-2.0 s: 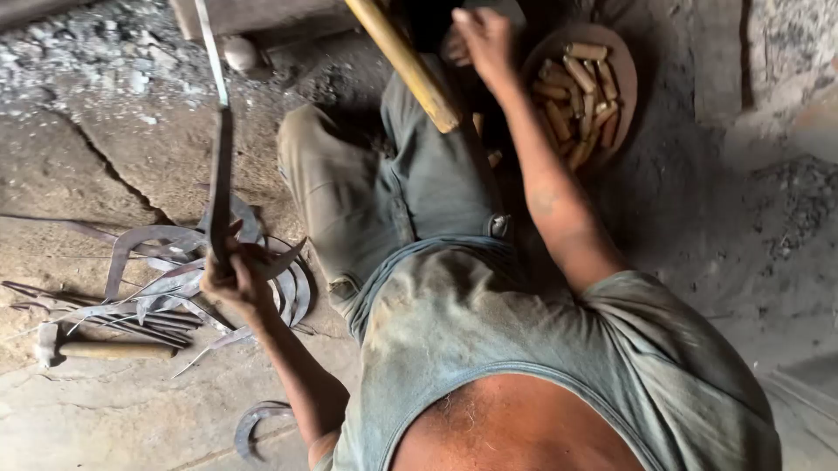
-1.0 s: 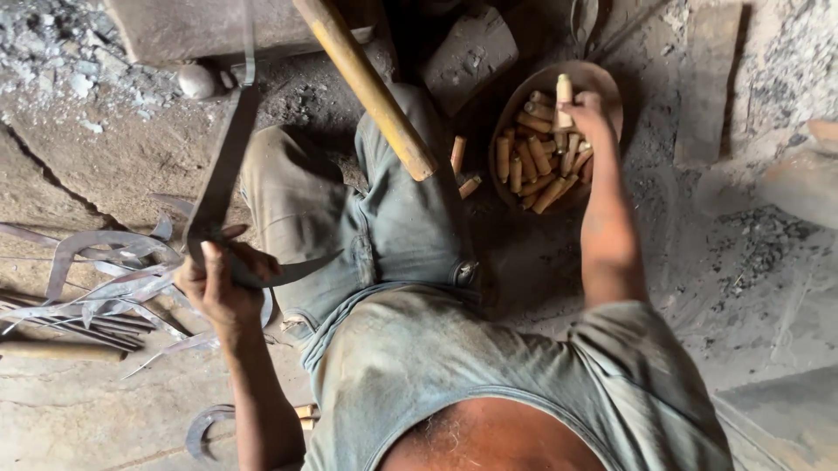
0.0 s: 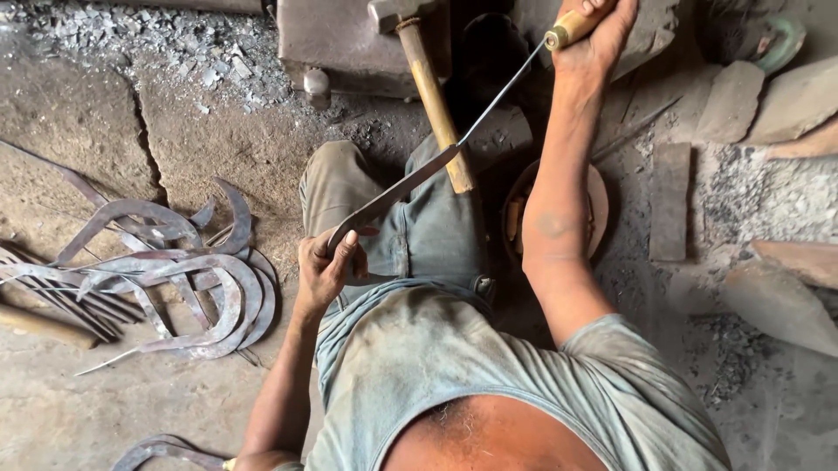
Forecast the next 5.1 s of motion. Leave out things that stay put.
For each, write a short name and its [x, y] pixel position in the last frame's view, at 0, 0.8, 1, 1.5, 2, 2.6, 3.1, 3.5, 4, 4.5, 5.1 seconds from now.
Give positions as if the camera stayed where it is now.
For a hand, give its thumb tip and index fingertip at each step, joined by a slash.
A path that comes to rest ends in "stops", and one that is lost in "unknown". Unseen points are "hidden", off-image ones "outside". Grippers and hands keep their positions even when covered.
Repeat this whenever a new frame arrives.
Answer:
curved steel sickle blade: [380, 204] [411, 228] [422, 229] [384, 120] hidden hidden hidden hidden hidden hidden hidden
short wooden sickle handle: [576, 24] [546, 51] [489, 71] [524, 39] [373, 25] [368, 30] [385, 25] [371, 22] [371, 36] [385, 35] [374, 42]
heavy hammer with yellow wooden handle: [427, 85] [427, 85] [427, 85] [427, 85] [451, 80] [449, 89] [440, 84] [593, 24] [656, 26] [523, 75] [519, 88]
left hand: [357, 231]/[372, 235] [393, 271]/[402, 265] [402, 272]/[404, 256] [347, 148]/[342, 125] [398, 16]/[403, 17] [400, 42]/[390, 32] [417, 39]/[401, 47] [403, 29]/[385, 43] [401, 43]/[383, 53] [390, 34]/[399, 47] [401, 63]/[390, 60]
right hand: outside outside/[557, 14] outside/[527, 23] outside/[564, 29] [428, 61]/[443, 37] [420, 44]/[425, 57] [406, 85]/[413, 73] [523, 21]/[529, 15] [554, 34]/[553, 3] [477, 61]/[490, 46] [479, 102]/[492, 83]

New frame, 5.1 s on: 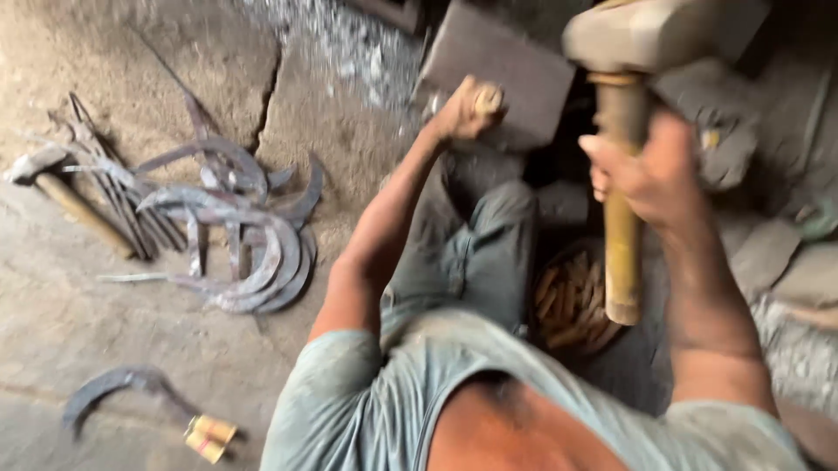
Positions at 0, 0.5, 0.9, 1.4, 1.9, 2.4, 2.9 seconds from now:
short wooden sickle handle: [487, 99] [462, 110] [471, 92] [479, 73] [505, 61] [451, 102] [477, 109]
heavy hammer with yellow wooden handle: [623, 150] [561, 198] [573, 243] [616, 271] [618, 277] [603, 242] [607, 253]
left hand: [501, 122]/[494, 116] [480, 117]/[468, 118] unknown
right hand: [592, 149]/[605, 139] [529, 178]/[538, 168] [544, 231]/[557, 227] [587, 254]/[615, 244] [606, 254]/[631, 247] [588, 236]/[616, 224] [620, 248]/[621, 232]

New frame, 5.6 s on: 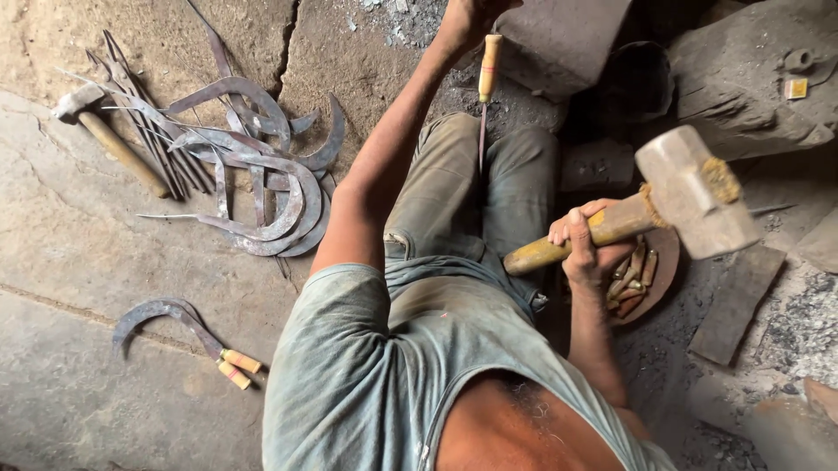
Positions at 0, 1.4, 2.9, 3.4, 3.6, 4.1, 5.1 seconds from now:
curved steel sickle blade: [482, 144] [482, 144] [482, 144] [488, 172] [474, 177] [469, 172] hidden
short wooden sickle handle: [488, 67] [488, 67] [488, 67] [522, 57] [506, 57] [492, 53] [504, 11]
heavy hammer with yellow wooden handle: [618, 222] [726, 129] [624, 112] [648, 117] [642, 108] [551, 106] [620, 105]
left hand: outside [511, 6]/outside [399, 13]/[392, 21] [516, 70]/[507, 75] [507, 68]/[493, 78] [484, 65]/[486, 74] [523, 17]/[513, 16]
right hand: [575, 214]/[586, 212] [661, 122]/[674, 128] [615, 118]/[589, 127] [664, 143]/[600, 133] [656, 136]/[602, 112] [555, 72]/[548, 104] [586, 79]/[588, 64]

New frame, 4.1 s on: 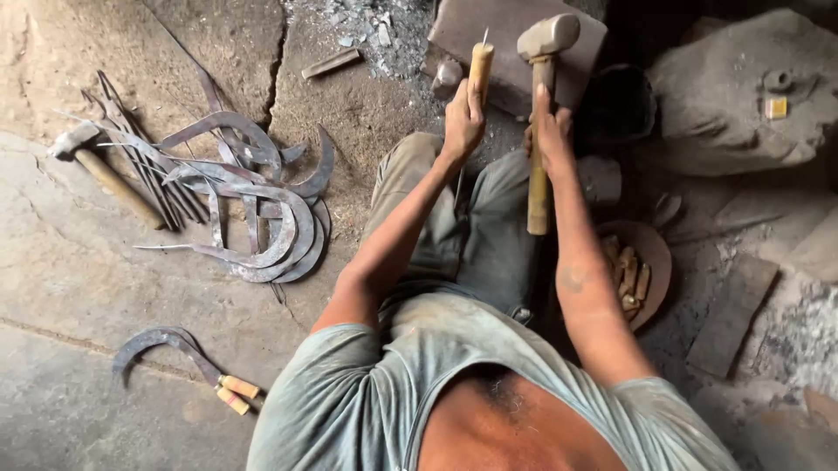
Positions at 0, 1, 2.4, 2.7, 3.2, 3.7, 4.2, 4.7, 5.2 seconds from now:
curved steel sickle blade: [458, 190] hidden [418, 199] [430, 202] [431, 196] [430, 193] [473, 34] [624, 31] [559, 41]
short wooden sickle handle: [479, 72] [482, 34] [476, 38] [486, 56] [488, 60] [485, 54] [503, 96] [528, 153] [506, 140]
heavy hammer with yellow wooden handle: [542, 118] [602, 116] [610, 98] [668, 54] [573, 97] [535, 112] [579, 133] [590, 128] [719, 125]
left hand: [473, 83]/[477, 90] [508, 35]/[498, 35] [477, 58]/[472, 72] [485, 78]/[478, 101] [485, 84]/[479, 111] [483, 78]/[479, 104] outside [512, 180]/[511, 111] [519, 88]/[516, 120]
right hand: [543, 85]/[539, 116] [566, 93]/[569, 79] [641, 50]/[607, 76] outside [599, 15]/[579, 45] [517, 81]/[529, 101] [572, 101]/[572, 126] [570, 127]/[575, 137] [704, 93]/[717, 93]

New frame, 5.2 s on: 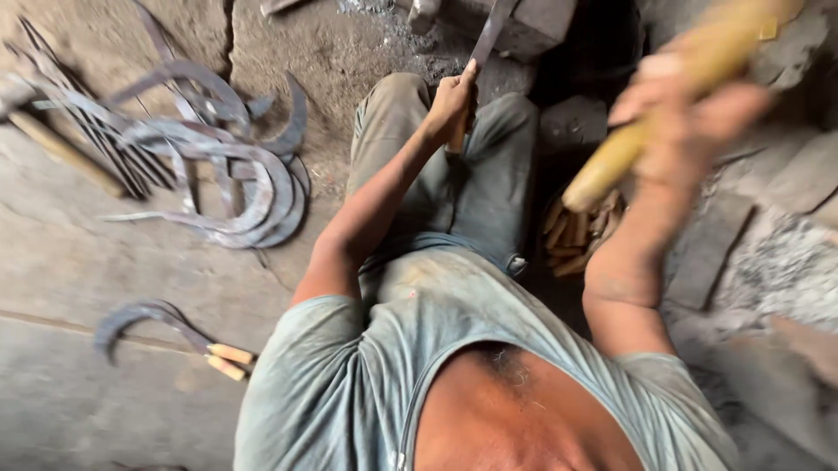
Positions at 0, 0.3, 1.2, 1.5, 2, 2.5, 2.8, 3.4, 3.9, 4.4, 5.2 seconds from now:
curved steel sickle blade: [495, 24] outside [510, 3] outside outside outside outside outside outside outside outside
short wooden sickle handle: [458, 128] [452, 139] [451, 156] [447, 153] [449, 157] [446, 135] [440, 120] [449, 101] [450, 69] [441, 74] [455, 145]
heavy hammer with yellow wooden handle: [674, 98] outside [551, 41] outside [550, 9] outside [560, 22] [545, 31] outside [570, 101] [731, 33]
left hand: [473, 63]/[473, 97] [461, 76]/[462, 117] [465, 89]/[460, 128] [471, 96]/[455, 133] [475, 103]/[454, 141] [457, 75]/[455, 113] [452, 55]/[453, 93] [459, 65]/[458, 91] [464, 34]/[455, 60] [460, 56]/[442, 55] [474, 91]/[465, 119]
right hand: [657, 65]/[671, 63] outside [519, 61]/[538, 54] outside [513, 21]/[531, 21] outside [544, 34]/[570, 17] [533, 45]/[540, 60] outside [543, 113]/[557, 113] outside

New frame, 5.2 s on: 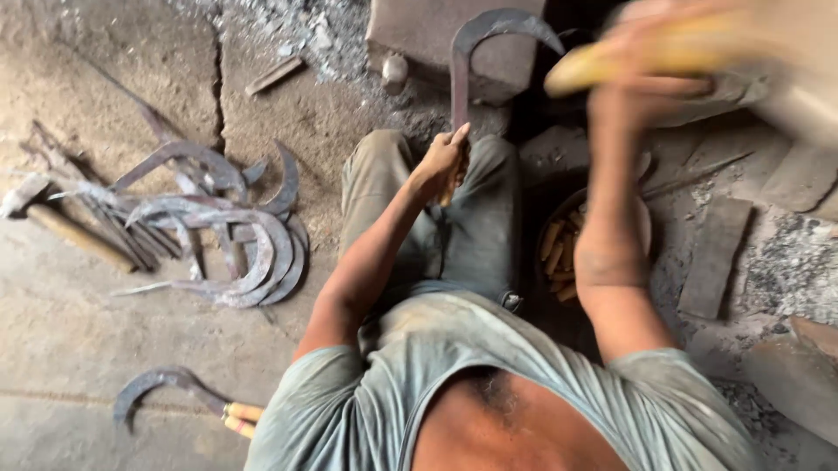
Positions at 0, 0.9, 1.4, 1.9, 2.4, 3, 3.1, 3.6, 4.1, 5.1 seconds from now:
curved steel sickle blade: [471, 33] [442, 48] [416, 38] [393, 37] [370, 44] [209, 269] [224, 310] [167, 423] stops
short wooden sickle handle: [453, 174] [444, 195] [437, 186] [427, 187] [417, 186] [318, 337] [305, 358] [244, 451] stops
heavy hammer with yellow wooden handle: [694, 55] [565, 83] [507, 81] [513, 80] [506, 84] [515, 78] [510, 84] [530, 81] [527, 79] [514, 82]
curved steel sickle blade: [257, 272] [257, 272] [257, 272] [257, 272] [257, 272] [257, 272] [257, 272] [257, 272] [278, 288] [276, 171]
left hand: [466, 123]/[460, 150] [447, 136]/[446, 164] [437, 140]/[440, 168] [424, 131]/[428, 161] [410, 129]/[416, 158] [255, 280]/[249, 285] [256, 322]/[255, 324] [233, 385]/[229, 391] [278, 266]/[300, 279] [302, 163]/[296, 143]
right hand: [630, 31]/[648, 19] [537, 90]/[556, 91] [496, 104]/[509, 98] [508, 82]/[528, 85] [489, 107]/[499, 109] [496, 93]/[512, 80] [487, 95]/[503, 81] [506, 92]/[520, 81] [504, 98]/[520, 83] [495, 88]/[511, 95]

